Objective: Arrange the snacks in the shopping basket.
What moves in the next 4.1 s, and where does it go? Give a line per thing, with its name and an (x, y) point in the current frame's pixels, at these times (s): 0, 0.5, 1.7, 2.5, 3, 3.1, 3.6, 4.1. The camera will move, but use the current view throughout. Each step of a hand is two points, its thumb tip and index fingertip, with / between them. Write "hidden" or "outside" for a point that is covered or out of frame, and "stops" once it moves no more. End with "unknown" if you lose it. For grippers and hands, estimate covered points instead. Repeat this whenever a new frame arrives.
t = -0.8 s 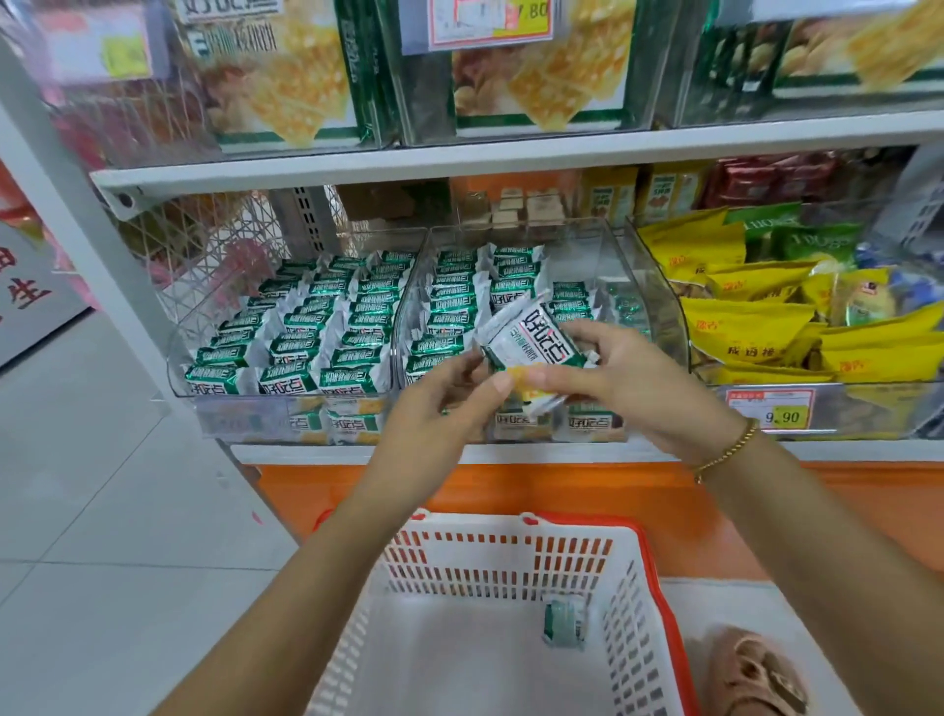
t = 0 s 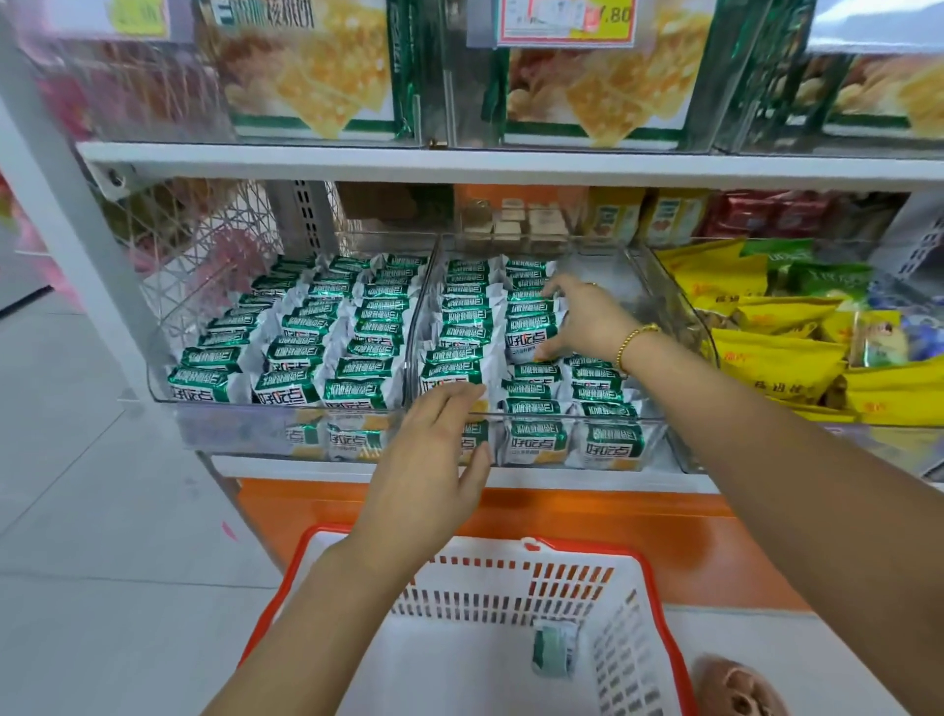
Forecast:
green and white biscuit packet: (553, 648) (553, 648) (533, 648) (461, 588) (546, 422) (570, 377) (538, 349) (527, 347)
left hand: (489, 434)/(492, 374) (441, 560)/(436, 568) (285, 642)/(278, 615) (450, 590)/(457, 576) (515, 432)/(484, 389) (499, 419)/(467, 358) (504, 437)/(478, 372) (506, 432)/(480, 370)
right hand: (532, 356)/(542, 296) (505, 604)/(533, 622) (520, 636)/(537, 639) (498, 573)/(464, 531) (545, 436)/(542, 387) (570, 389)/(567, 337) (545, 360)/(579, 307) (526, 354)/(572, 310)

